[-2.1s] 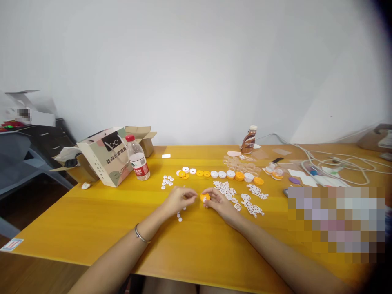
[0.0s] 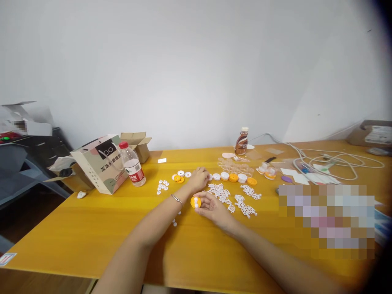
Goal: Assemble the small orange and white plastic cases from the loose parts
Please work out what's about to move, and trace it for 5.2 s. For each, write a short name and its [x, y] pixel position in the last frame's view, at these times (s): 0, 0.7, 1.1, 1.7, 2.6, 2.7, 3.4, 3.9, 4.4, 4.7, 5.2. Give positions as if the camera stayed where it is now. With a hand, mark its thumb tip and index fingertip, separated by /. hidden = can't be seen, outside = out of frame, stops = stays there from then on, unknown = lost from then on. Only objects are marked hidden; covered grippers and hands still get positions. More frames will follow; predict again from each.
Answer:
white round cap: [209, 176] [190, 189] [195, 198] [195, 199] [196, 198] [196, 198] [195, 200] [195, 201] [193, 195] [194, 196] [195, 199]
left hand: [209, 177]/[210, 177] [189, 190]/[191, 182] [199, 203]/[199, 192] [200, 205]/[199, 193] [197, 202]/[199, 192] [196, 201]/[199, 194] [197, 203]/[199, 199] [197, 203]/[198, 200] [192, 198]/[198, 192] [194, 200]/[198, 193] [195, 204]/[199, 195]
right hand: [195, 209]/[195, 197] [197, 201]/[201, 193] [196, 204]/[201, 196] stops

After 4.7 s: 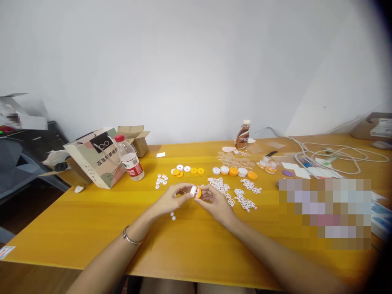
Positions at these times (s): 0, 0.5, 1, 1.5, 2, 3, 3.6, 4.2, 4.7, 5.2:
white round cap: [194, 191] [195, 194] [195, 195] [192, 195] [193, 195] [188, 209] [188, 210] [188, 210] [187, 209] [189, 190]
left hand: [194, 194]/[198, 187] [194, 198]/[198, 190] [192, 199]/[198, 192] [191, 197]/[196, 196] [194, 197]/[196, 195] [187, 215]/[191, 209] [195, 197]/[195, 195] [194, 195]/[193, 195] [192, 215]/[193, 204] [189, 193]/[190, 185]
right hand: [196, 199]/[196, 191] [197, 199]/[196, 192] [196, 201]/[196, 194] [194, 202]/[193, 194] [194, 201]/[193, 192] [202, 189]/[202, 186] [197, 193]/[201, 193] [197, 194]/[200, 192] [200, 193]/[202, 187] [197, 194]/[200, 187]

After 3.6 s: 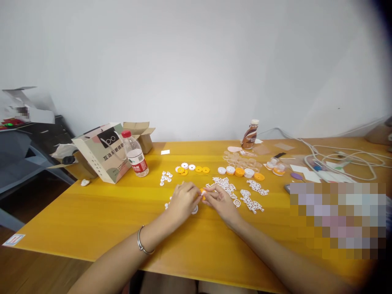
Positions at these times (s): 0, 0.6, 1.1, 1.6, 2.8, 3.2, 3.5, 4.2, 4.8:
white round cap: [195, 209] [195, 209] [193, 208] [196, 189] [201, 191] stops
left hand: [201, 196]/[200, 194] [200, 194]/[199, 194] [198, 214]/[199, 203] [196, 192]/[197, 184] [200, 194]/[202, 187] [200, 194]/[201, 187] [201, 194]/[201, 190] [203, 195]/[206, 187] [204, 194]/[204, 188]

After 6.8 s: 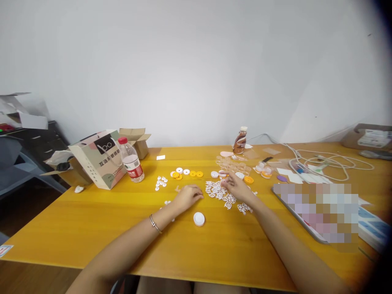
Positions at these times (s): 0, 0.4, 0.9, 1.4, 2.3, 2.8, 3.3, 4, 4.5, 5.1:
white printed figure cutout: [223, 183] [208, 188] [201, 190] [202, 192] [209, 185] [204, 192] [201, 193] [196, 201] [199, 215] [205, 214]
small white printed cutout: hidden hidden hidden hidden [195, 190] [194, 190] [197, 193] [193, 199] hidden hidden
left hand: [203, 195]/[204, 197] [197, 189]/[198, 185] [199, 192]/[202, 187] [203, 195]/[204, 189] [195, 191]/[193, 190] [196, 191]/[197, 185] [199, 195]/[201, 189] [196, 201]/[202, 196] [199, 218]/[203, 218] [208, 175]/[209, 175]
right hand: [222, 181]/[220, 178] [208, 186]/[210, 183] [206, 191]/[207, 189] [205, 191]/[206, 189] [209, 186]/[211, 186] [203, 194]/[203, 190] [201, 196]/[199, 189] [203, 224]/[200, 204] [201, 227]/[201, 215] [207, 228]/[202, 214]

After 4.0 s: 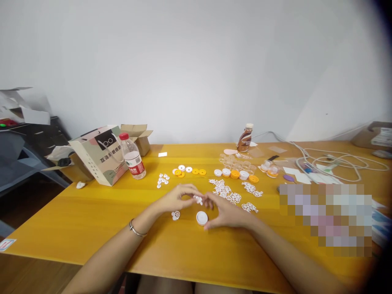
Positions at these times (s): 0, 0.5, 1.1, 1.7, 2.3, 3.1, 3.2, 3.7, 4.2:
white round cap: [202, 218] [203, 219] [208, 217] [208, 220] [207, 213] [207, 212] [206, 211] [206, 201] [204, 200]
white printed figure cutout: [199, 200] [202, 215] [209, 214] [209, 216] [207, 209] [207, 209] [206, 208] [204, 194] [202, 195]
clear plastic cover: hidden hidden hidden [223, 159] [206, 161] [218, 161] [214, 160] [192, 185] [200, 194]
left hand: [199, 200]/[206, 195] [203, 218]/[207, 218] [212, 174]/[213, 173] [222, 168]/[231, 157] [212, 163]/[213, 161] [221, 163]/[222, 155] [219, 163]/[217, 155] [196, 191]/[192, 179] [199, 198]/[203, 189]
right hand: [206, 224]/[203, 203] [204, 227]/[204, 215] [210, 228]/[205, 213] [213, 233]/[205, 215] [209, 223]/[204, 210] [209, 222]/[204, 210] [208, 221]/[204, 209] [205, 204]/[202, 201] [202, 204]/[197, 199]

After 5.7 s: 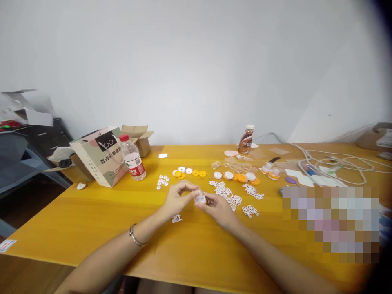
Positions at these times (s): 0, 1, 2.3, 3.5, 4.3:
right hand: [197, 204]/[193, 198] [202, 203]/[199, 207] [197, 205]/[193, 204] [197, 207]/[193, 203] [198, 206]/[196, 208]

